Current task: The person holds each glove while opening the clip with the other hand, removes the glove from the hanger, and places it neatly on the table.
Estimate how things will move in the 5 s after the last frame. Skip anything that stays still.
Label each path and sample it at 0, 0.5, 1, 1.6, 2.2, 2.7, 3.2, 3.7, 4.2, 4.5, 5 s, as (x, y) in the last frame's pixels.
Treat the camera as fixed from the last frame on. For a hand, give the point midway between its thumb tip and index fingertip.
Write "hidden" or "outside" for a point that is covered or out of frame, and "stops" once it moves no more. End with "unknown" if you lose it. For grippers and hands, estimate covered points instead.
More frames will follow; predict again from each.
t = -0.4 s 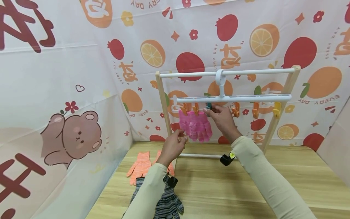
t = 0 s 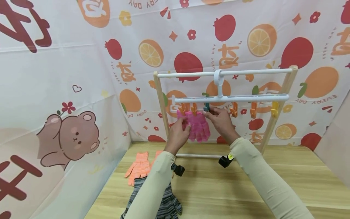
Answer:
pink knit glove: (199, 127) (199, 126) (198, 127) (198, 128) (199, 130) (197, 132) (197, 134) (197, 134) (196, 135) (196, 136) (194, 140)
left hand: (181, 122) (181, 119) (181, 118) (183, 120) (183, 121) (182, 122) (183, 123) (183, 124) (182, 125) (181, 127) (180, 132)
right hand: (195, 109) (195, 114) (194, 117) (195, 117) (190, 115) (186, 112) (183, 106) (181, 110) stops

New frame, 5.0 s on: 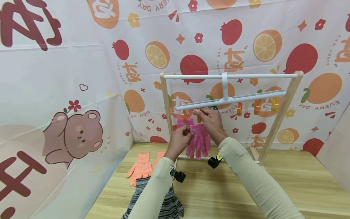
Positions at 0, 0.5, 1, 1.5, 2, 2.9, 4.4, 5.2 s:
pink knit glove: (199, 141) (197, 144) (197, 147) (196, 149) (195, 152) (195, 158) (192, 167) (192, 168)
left hand: (184, 133) (183, 135) (183, 138) (182, 139) (181, 142) (181, 148) (179, 155) (178, 157)

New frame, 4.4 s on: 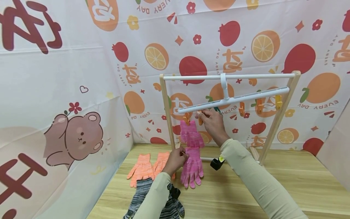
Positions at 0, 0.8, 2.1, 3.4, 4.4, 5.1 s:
pink knit glove: (192, 167) (192, 169) (192, 172) (192, 174) stops
left hand: (179, 156) (178, 158) (178, 160) (176, 165) (175, 162) (175, 135)

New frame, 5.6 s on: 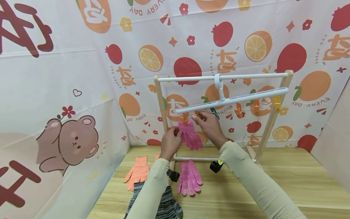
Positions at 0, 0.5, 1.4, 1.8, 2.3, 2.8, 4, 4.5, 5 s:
pink knit glove: (190, 136) (192, 137) (192, 134) (191, 136) (191, 137) (191, 139) (187, 145) stops
left hand: (172, 130) (172, 129) (173, 131) (173, 132) (173, 132) (172, 132) (169, 137) stops
right hand: (183, 115) (186, 117) (187, 123) (177, 117) (173, 116) stops

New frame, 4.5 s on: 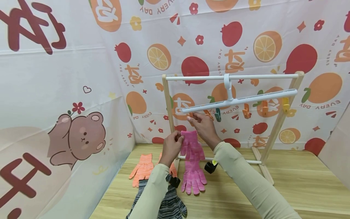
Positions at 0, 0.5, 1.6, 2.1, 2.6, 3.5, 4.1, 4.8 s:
pink knit glove: (192, 145) (193, 146) (198, 149) (203, 151) (209, 156) (219, 166) (222, 168) (224, 169)
white clip hanger: (231, 102) (224, 102) stops
left hand: (175, 138) (176, 138) (182, 139) (187, 140) (192, 142) (202, 150) (206, 152) (208, 153)
right hand: (180, 115) (181, 115) (191, 113) (197, 115) (207, 116) (219, 120) stops

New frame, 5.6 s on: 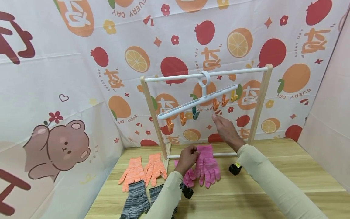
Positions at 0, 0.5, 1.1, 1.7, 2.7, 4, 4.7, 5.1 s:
pink knit glove: (207, 165) (206, 166) (206, 166) (205, 166) (207, 169) (209, 173) (210, 175) (210, 175)
left hand: (190, 152) (189, 153) (189, 153) (189, 154) (190, 156) (191, 161) (191, 163) (191, 165)
right hand: (204, 116) (205, 117) (205, 120) (204, 122) (202, 125) stops

